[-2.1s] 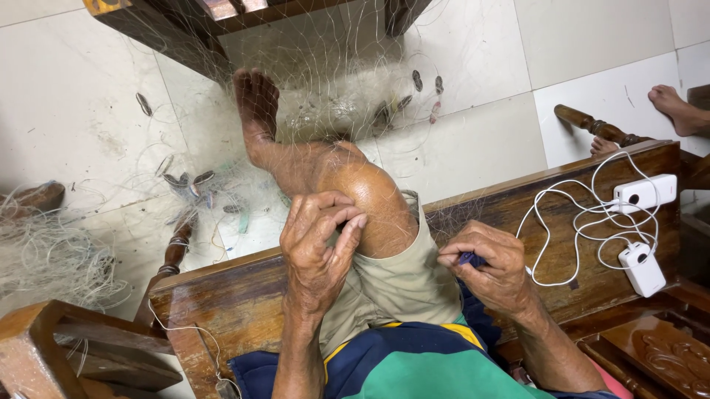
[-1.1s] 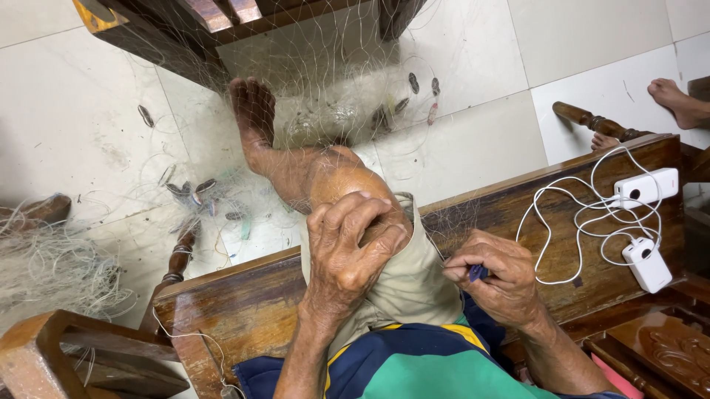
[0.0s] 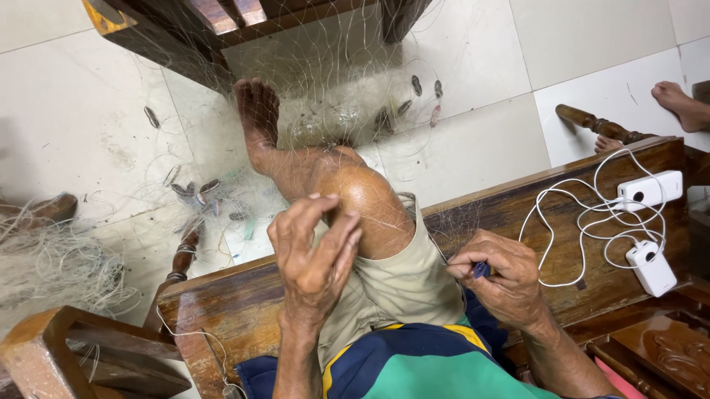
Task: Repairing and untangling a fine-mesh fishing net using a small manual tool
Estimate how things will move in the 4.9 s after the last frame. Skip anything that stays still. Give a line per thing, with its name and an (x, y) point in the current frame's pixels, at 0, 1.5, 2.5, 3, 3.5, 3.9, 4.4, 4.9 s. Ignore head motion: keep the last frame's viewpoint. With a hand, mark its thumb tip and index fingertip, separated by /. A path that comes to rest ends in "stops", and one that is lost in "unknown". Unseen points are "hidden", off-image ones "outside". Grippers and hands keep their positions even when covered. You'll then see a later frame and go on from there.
blue netting needle: (480, 269) (497, 274) (492, 271) (494, 278) (497, 273) (483, 276) (459, 286) (448, 303)
left hand: (362, 226)/(349, 208) (398, 230)/(403, 231) (377, 228)/(371, 213) (386, 223)/(394, 224) (361, 222)/(351, 202) (373, 213)/(371, 211) (370, 216)/(368, 215) (369, 216)/(367, 215)
right hand: (453, 263)/(453, 266) (462, 266)/(467, 266) (465, 263)/(466, 267) (466, 270)/(466, 274) (469, 264)/(469, 271) (459, 272)/(457, 278) (434, 284)/(434, 284) (423, 299)/(421, 297)

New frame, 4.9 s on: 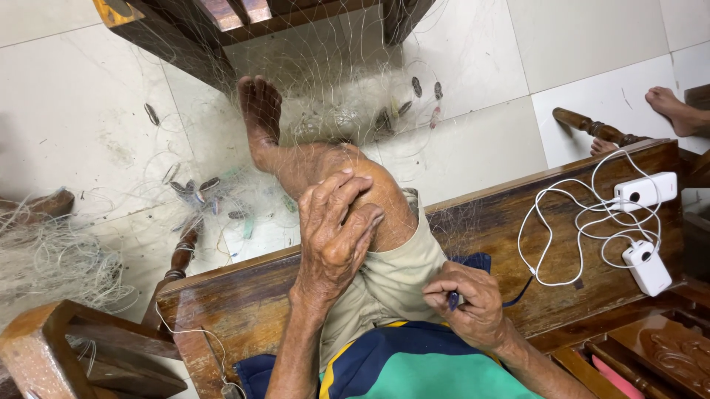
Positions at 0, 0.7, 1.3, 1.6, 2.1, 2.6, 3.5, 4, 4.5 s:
blue netting needle: (454, 299) (453, 312) (490, 299) (493, 295) (498, 294) (497, 293) (504, 289) (500, 279) (538, 233)
fine-mesh fishing net: (342, 131) (355, 143) (378, 140) (369, 140) (369, 140) (365, 142) (352, 140) (352, 141) (338, 139)
left hand: (377, 211)/(375, 210) (389, 251)/(400, 247) (398, 246)/(406, 239) (389, 241)/(402, 234) (394, 243)/(402, 236) (393, 239)/(401, 233) (385, 239)/(398, 230) (376, 239)/(350, 210) (373, 247)/(325, 205)
right hand: (428, 295)/(426, 293) (427, 306)/(423, 303) (462, 291)/(457, 291) (470, 287)/(463, 290) (475, 283)/(467, 290) (474, 282)/(465, 287) (478, 280)/(472, 288) (479, 285)/(486, 250) (528, 234)/(511, 227)

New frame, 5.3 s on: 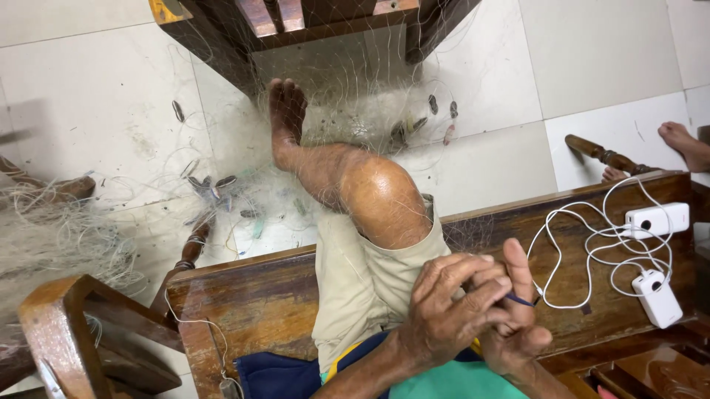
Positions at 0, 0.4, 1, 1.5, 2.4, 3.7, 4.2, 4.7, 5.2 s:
blue netting needle: (513, 297) (484, 304) (473, 305) (470, 306) (283, 252) (380, 205) (377, 203) (385, 204) (386, 207)
fine-mesh fishing net: (362, 135) (375, 133) (368, 137) (368, 137) (346, 130) (349, 123) (346, 123) (351, 123) (354, 124)
left hand: (512, 315)/(504, 281) (481, 311)/(491, 294) (472, 308)/(476, 299) (468, 309)/(473, 298) (282, 254)/(282, 244) (369, 213)/(368, 211) (368, 209)/(366, 208) (376, 212)/(373, 209) (372, 214)/(375, 207)
right hand: (548, 338)/(513, 244) (553, 327)/(514, 230) (537, 312)/(493, 274) (442, 250)/(421, 240) (427, 215)/(426, 215) (421, 184)/(420, 191) (419, 187)/(417, 193) (424, 193)/(421, 200) (423, 199)/(421, 201)

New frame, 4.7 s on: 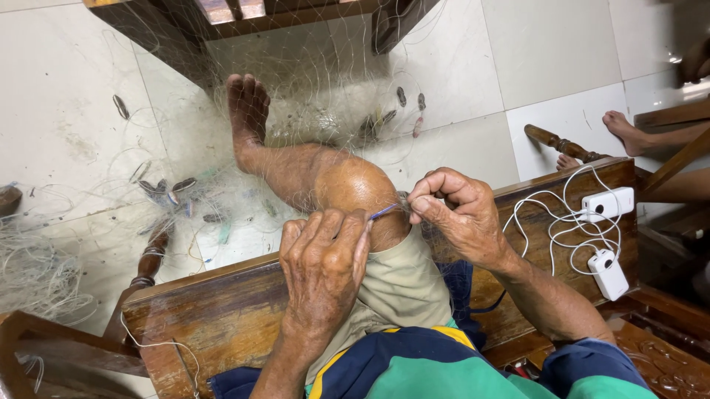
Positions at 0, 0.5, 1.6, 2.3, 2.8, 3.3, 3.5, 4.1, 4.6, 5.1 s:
blue netting needle: (377, 214) (379, 218) (392, 224) (476, 222) (580, 252) (522, 231) (465, 198) (416, 196) (444, 201) (408, 182)
fine-mesh fishing net: (335, 126) (338, 128) (339, 128) (364, 121) (389, 116) (387, 111) (371, 111) (338, 117) (361, 114) (359, 115)
left hand: (368, 223)/(365, 220) (365, 226)/(366, 218) (385, 232)/(374, 219) (394, 226)/(384, 202) (371, 180)/(359, 167) (381, 160)/(382, 157) (341, 161)/(343, 159) (302, 168)/(304, 166) (334, 173)/(323, 155) (380, 205)/(325, 145)
right hand: (417, 199)/(413, 206) (415, 206)/(412, 207) (411, 220)/(406, 209) (497, 232)/(490, 220) (572, 261)/(548, 250) (518, 232)/(492, 233) (461, 201)/(436, 202) (394, 211)/(391, 185) (425, 202)/(423, 200) (379, 209)/(382, 144)

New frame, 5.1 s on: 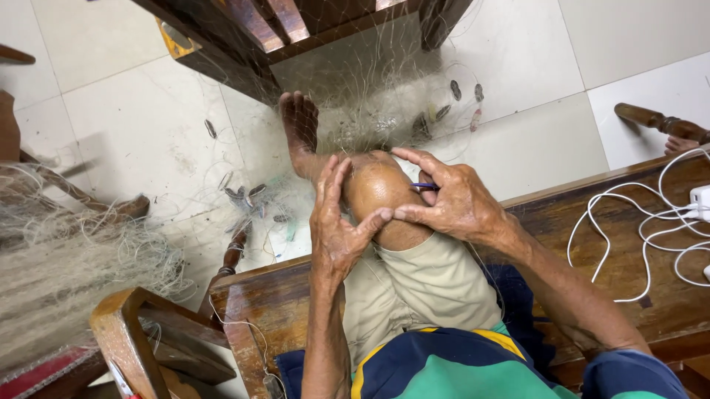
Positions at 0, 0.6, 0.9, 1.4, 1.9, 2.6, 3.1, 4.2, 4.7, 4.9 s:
blue netting needle: (426, 186) (443, 190) (461, 200) (480, 213) (463, 242) (465, 266) (459, 273) (499, 249) (507, 240) (506, 235)
fine-mesh fishing net: (373, 126) (361, 129) (360, 129) (368, 128) (375, 130) (389, 129) (386, 126) (362, 126) (333, 135) (336, 135)
left hand: (395, 210)/(344, 157) (381, 251)/(313, 169) (361, 220)/(313, 167) (342, 201)/(339, 192) (280, 231)/(266, 218) (416, 189)/(403, 192) (418, 185)/(403, 194) (413, 217)/(417, 209) (403, 215)/(414, 211) (401, 218)/(412, 213)
right hand: (397, 214)/(399, 151) (417, 226)/(434, 130) (429, 220)/(434, 155) (454, 209)/(453, 210) (446, 234)/(438, 234) (443, 255)/(440, 254) (437, 260)/(437, 263) (476, 237)/(472, 238) (482, 227)/(484, 227) (480, 226)/(483, 226)

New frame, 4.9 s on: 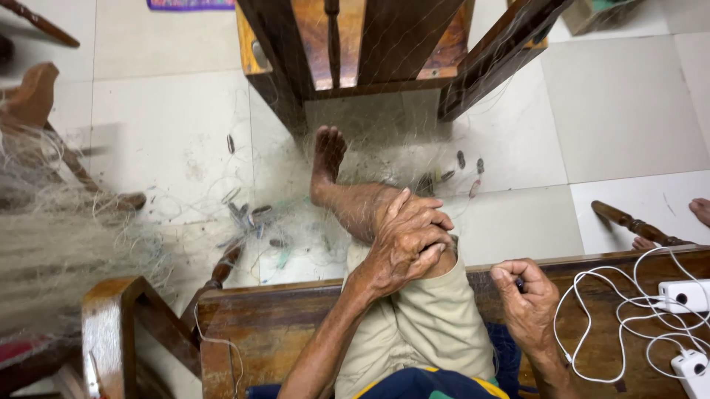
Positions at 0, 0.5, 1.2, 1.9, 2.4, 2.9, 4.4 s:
blue netting needle: (519, 283) (520, 292) (526, 286) (516, 285) (546, 331) (533, 313) (561, 343)
red-handled scissors: (95, 386) (95, 386) (95, 386) outside hidden hidden (486, 374)
fine-mesh fishing net: (386, 166) (402, 163) (375, 181) (376, 181) (419, 194) (420, 182) (453, 199)
left hand: (439, 245)/(448, 243) (442, 244)/(448, 247) (436, 243)/(444, 231) outside unknown
right hand: (497, 271)/(498, 272) (499, 277)/(500, 281) (495, 273)/(502, 283) (485, 275)/(488, 272) (514, 305)/(512, 305) (503, 293)/(503, 285) (533, 352)/(524, 304)

